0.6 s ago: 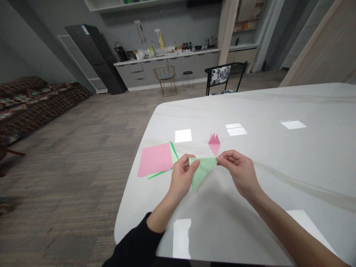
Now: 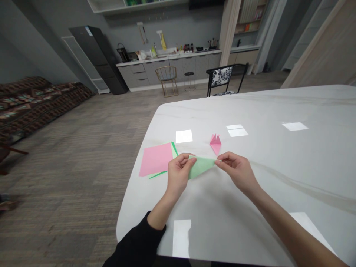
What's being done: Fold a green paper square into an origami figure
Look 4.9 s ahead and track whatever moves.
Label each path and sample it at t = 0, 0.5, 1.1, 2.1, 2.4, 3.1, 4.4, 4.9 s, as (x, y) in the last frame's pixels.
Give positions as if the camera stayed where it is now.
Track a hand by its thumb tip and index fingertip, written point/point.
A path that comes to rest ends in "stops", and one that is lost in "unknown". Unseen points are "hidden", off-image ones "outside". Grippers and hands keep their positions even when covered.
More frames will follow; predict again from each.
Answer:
light green folded origami paper: (200, 165) (203, 168) (209, 174) (211, 165) (214, 163) (209, 162) stops
left hand: (197, 158)/(196, 158) (201, 163)/(201, 161) (208, 169)/(204, 166) (217, 175)/(214, 173) (203, 162)/(201, 162) (198, 161)/(197, 162) (201, 160)/(198, 165) (203, 164)/(199, 163)
right hand: (216, 161)/(218, 163) (214, 165)/(216, 168) (217, 161)/(220, 166) (216, 164)/(216, 169) (215, 163)/(217, 167) (212, 164)/(213, 168) (210, 166)/(214, 171) (219, 161)/(213, 159)

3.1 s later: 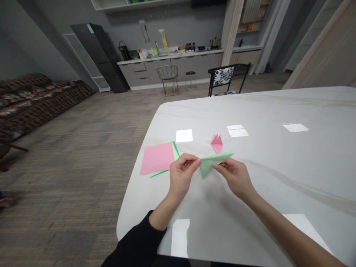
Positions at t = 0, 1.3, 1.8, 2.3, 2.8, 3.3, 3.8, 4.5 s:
light green folded origami paper: (211, 162) (210, 164) (209, 164) (208, 170) (207, 173) (202, 166) (206, 169) (208, 175)
left hand: (200, 161)/(199, 162) (202, 160)/(199, 165) (205, 164)/(201, 163) (205, 164)/(208, 156) (208, 165)/(206, 159) (207, 163)/(206, 167) (203, 161)/(201, 172) (208, 167)/(207, 170)
right hand: (214, 164)/(214, 168) (212, 166)/(216, 171) (221, 161)/(215, 159) (215, 164)/(216, 171) (221, 160)/(223, 167) (216, 164)/(219, 170) (214, 166)/(221, 175) (212, 169)/(217, 177)

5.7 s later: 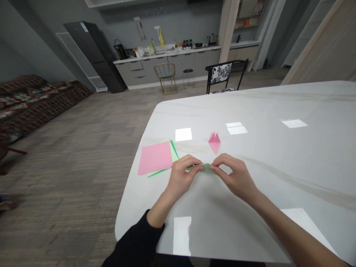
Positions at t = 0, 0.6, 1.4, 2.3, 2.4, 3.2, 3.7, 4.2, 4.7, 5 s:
light green folded origami paper: (206, 169) (208, 171) (204, 173) (200, 172) (200, 173) (205, 166) (201, 163) (207, 166) (202, 162) (201, 162)
left hand: (203, 167)/(204, 168) (194, 158)/(191, 154) (193, 157)/(190, 155) (206, 165)/(204, 166) (206, 165)/(205, 165) (205, 165)/(202, 169) (202, 162)/(197, 167) (207, 167)/(203, 169) (200, 164)/(196, 166) (199, 164)/(195, 166)
right hand: (212, 166)/(215, 172) (215, 163)/(219, 168) (213, 164)/(214, 169) (209, 165)/(209, 172) (209, 165)/(210, 171) (207, 167)/(212, 173) (210, 164)/(211, 167) (208, 168)/(210, 171) (212, 163)/(214, 165) (213, 161)/(216, 163)

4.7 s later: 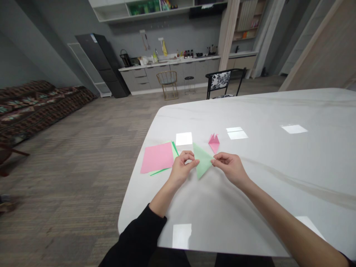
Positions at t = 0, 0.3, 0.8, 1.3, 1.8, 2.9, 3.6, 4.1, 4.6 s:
light green folded origami paper: (202, 160) (202, 159) (203, 163) (205, 163) (202, 160) (204, 174) (205, 162) (204, 166) (204, 166)
left hand: (200, 161)/(197, 163) (200, 161)/(195, 164) (204, 164)/(203, 161) (204, 163)/(202, 163) (201, 162)/(205, 158) (208, 170)/(204, 169) (201, 165)/(204, 158) stops
right hand: (211, 161)/(213, 163) (213, 158)/(215, 161) (210, 159)/(211, 160) (204, 167)/(203, 158) (206, 165)/(207, 160) (207, 165)/(206, 170) (210, 166)/(206, 166) stops

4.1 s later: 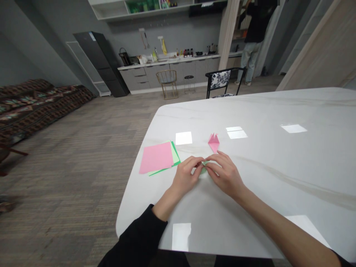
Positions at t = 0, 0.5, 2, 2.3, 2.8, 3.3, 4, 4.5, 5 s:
light green folded origami paper: (204, 167) (204, 167) (206, 170) (206, 177) (209, 173) (213, 171) (212, 174) (212, 176) (198, 168)
left hand: (201, 166)/(206, 161) (202, 165)/(206, 160) (203, 167)/(206, 164) (204, 168)/(203, 168) (203, 165)/(200, 164) (207, 166)/(208, 169) (209, 168)/(210, 174) (210, 169)/(209, 178) (201, 161)/(197, 160)
right hand: (210, 167)/(206, 168) (210, 167)/(205, 168) (208, 168)/(207, 169) (208, 168)/(208, 171) (211, 165)/(213, 162) (212, 159)/(218, 156) (214, 156)/(217, 158) (215, 155)/(216, 160) (207, 167)/(209, 172)

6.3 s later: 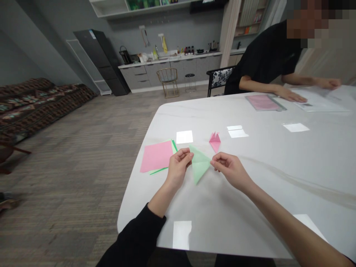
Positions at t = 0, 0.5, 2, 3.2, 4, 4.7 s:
light green folded origami paper: (199, 163) (197, 168) (196, 170) (198, 165) (202, 165) (206, 165)
left hand: (194, 153)/(193, 152) (197, 155)/(198, 154) (197, 154)/(197, 156) (206, 164)/(199, 156) (206, 164)/(203, 161) (209, 167)/(205, 162)
right hand: (211, 161)/(215, 166) (208, 165)/(210, 169) (206, 166)/(209, 171) (208, 163)/(212, 170) (209, 165)/(211, 170) (208, 167)/(213, 173)

